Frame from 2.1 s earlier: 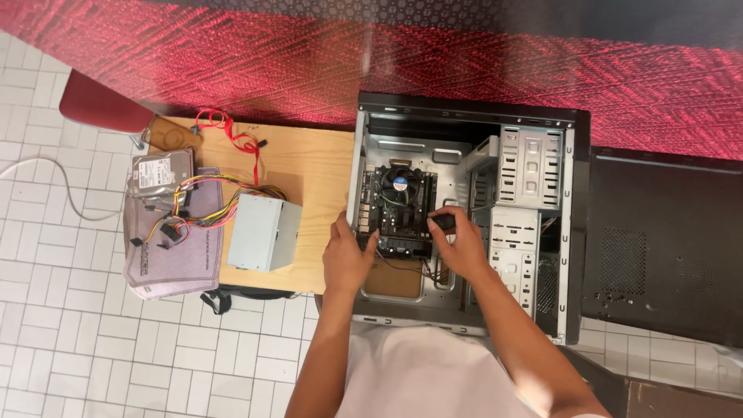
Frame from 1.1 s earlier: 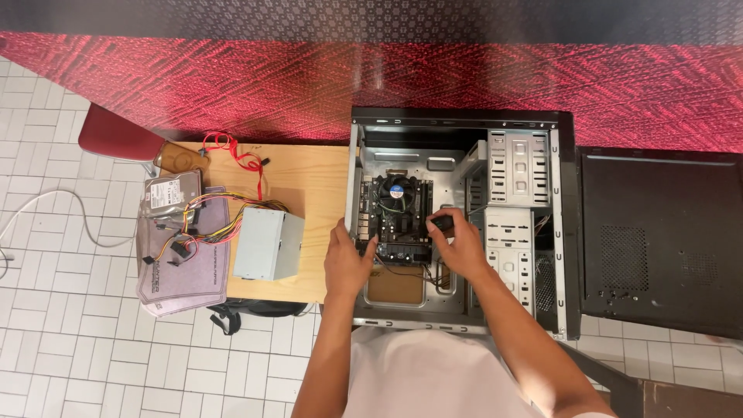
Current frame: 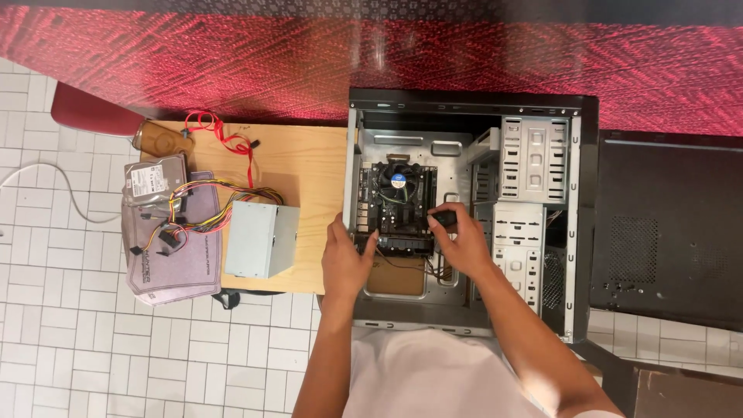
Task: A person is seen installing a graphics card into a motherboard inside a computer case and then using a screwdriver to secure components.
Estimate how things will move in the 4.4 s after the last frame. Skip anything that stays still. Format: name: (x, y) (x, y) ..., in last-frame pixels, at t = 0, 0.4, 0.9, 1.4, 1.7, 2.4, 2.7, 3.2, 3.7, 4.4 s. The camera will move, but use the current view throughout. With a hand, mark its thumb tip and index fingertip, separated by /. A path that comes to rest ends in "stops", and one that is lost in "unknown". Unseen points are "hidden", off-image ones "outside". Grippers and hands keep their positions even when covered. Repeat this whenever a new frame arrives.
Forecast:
black-handled screwdriver: (440, 219) (441, 218) (450, 222) (458, 238) (460, 239) (462, 237) (463, 237) (459, 235) (459, 231) (460, 238)
left hand: (375, 235)/(342, 216) (375, 234)/(342, 216) (382, 237)/(348, 211) (377, 226)/(396, 223) (387, 231)/(396, 224) (382, 231)/(389, 225) (381, 231)/(390, 225) (382, 232)/(388, 228) (376, 230)/(389, 228) (383, 240)/(383, 220)
right hand: (434, 219)/(437, 211) (435, 218)/(438, 209) (448, 221)/(452, 213) (479, 237)/(483, 226) (483, 237)/(485, 226) (492, 233)/(493, 225) (493, 234)/(494, 225) (485, 229)/(486, 229) (494, 220)/(487, 222) (493, 226)/(489, 226)

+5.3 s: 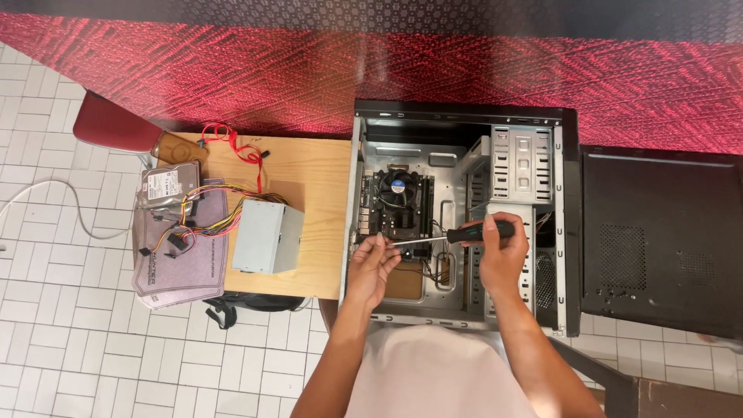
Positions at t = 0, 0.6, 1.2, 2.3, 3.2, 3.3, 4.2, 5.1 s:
black-handled screwdriver: (456, 236) (457, 235) (452, 235) (441, 224) (402, 212) (400, 211) (400, 211) (385, 216)
left hand: (380, 238)/(386, 241) (385, 239)/(393, 236) (381, 236)/(390, 232) (362, 246)/(340, 223) (353, 236)/(348, 229) stops
right hand: (491, 220)/(487, 220) (490, 221)/(488, 220) (486, 220)/(483, 220) (466, 209)/(468, 207) (410, 199)/(418, 194) (408, 199)/(417, 194) (401, 201)/(411, 194) (381, 212)/(391, 202)

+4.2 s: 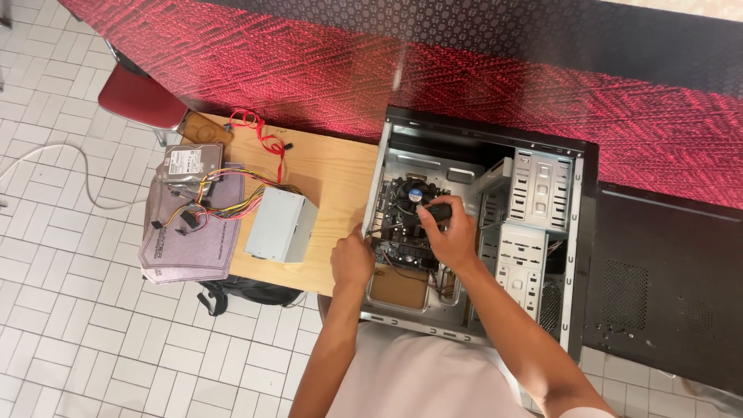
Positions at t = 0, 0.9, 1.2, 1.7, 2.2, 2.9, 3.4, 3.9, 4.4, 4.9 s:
black-handled screwdriver: (420, 218) (407, 220) (393, 225) (380, 225) (371, 232) (385, 222) stops
right hand: (423, 209)/(433, 203) (404, 216)/(414, 208) (387, 224)/(390, 214) (370, 223)/(382, 206) (365, 246)/(370, 236) (390, 229)/(395, 203) (379, 244)/(394, 217) (400, 232)/(392, 217) (400, 235)/(389, 208) (393, 233)/(398, 209)

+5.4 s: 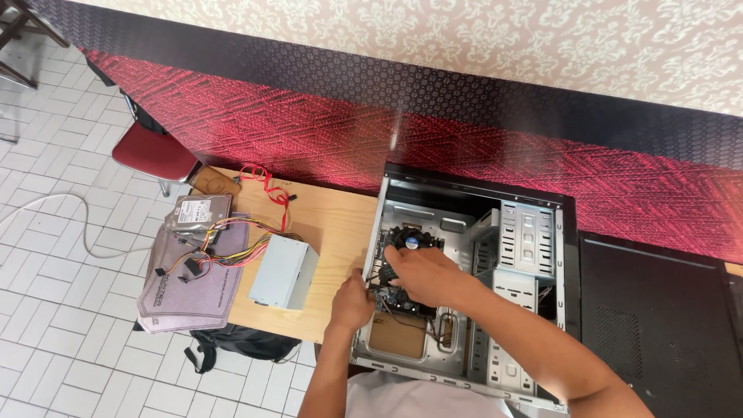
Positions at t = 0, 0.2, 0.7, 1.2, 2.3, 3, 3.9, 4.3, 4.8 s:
black-handled screwdriver: (387, 274) (386, 275) (381, 281) (371, 275) (384, 282) (387, 273) stops
right hand: (400, 277)/(392, 251) (398, 279)/(389, 250) (394, 290)/(384, 263) (367, 281)/(376, 261) (389, 290)/(387, 261) (390, 283)/(396, 261) (392, 268)/(394, 248) (390, 276)/(388, 254) (389, 276)/(391, 249)

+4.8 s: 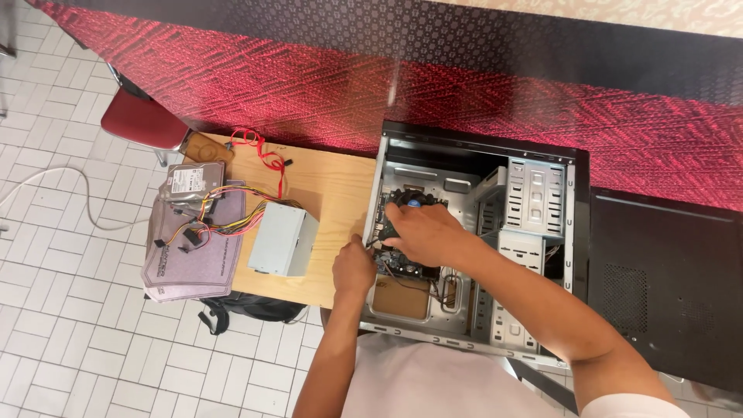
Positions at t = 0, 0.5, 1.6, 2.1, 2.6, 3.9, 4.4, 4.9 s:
left hand: (370, 252)/(361, 248) (369, 252)/(361, 248) (370, 251)/(362, 249) (370, 252)/(362, 248) (372, 253)/(361, 235) stops
right hand: (390, 239)/(393, 211) (388, 243)/(389, 217) (392, 241)/(391, 215) (384, 240)/(384, 216) (377, 233)/(381, 206) (375, 238)/(378, 215) (380, 243)/(380, 218) (373, 240)/(381, 210)

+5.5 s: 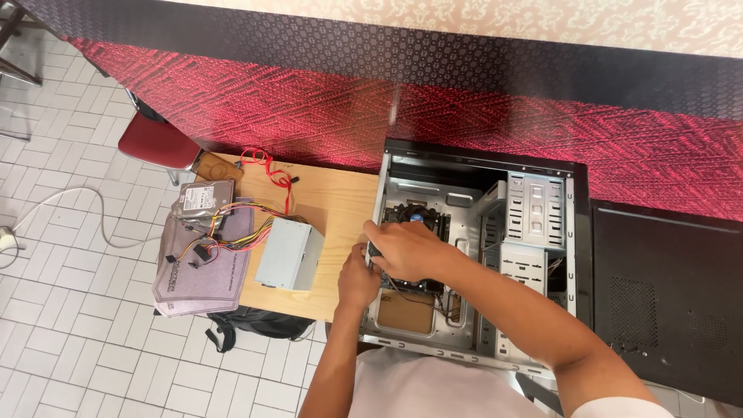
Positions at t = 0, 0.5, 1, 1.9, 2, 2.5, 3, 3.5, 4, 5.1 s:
black-handled screwdriver: (374, 250) (381, 239) (382, 242) (385, 236) (384, 236) (375, 245) (387, 238) (374, 240) (367, 246) (371, 239)
left hand: (375, 265)/(366, 249) (373, 265)/(365, 248) (372, 265)/(365, 249) (371, 266)/(368, 254) (372, 267)/(368, 254) (373, 265)/(367, 264) (375, 263)/(366, 252) (377, 265)/(367, 254) (376, 265)/(362, 246) (373, 252)/(368, 259)
right hand: (378, 257)/(370, 233) (378, 243)/(384, 214) (387, 248)/(382, 224) (386, 243)/(394, 220) (384, 242)/(389, 219) (363, 239)/(337, 228) (390, 199)/(371, 219) (364, 236)/(364, 225) (354, 256)/(367, 240) (362, 250)/(374, 224)

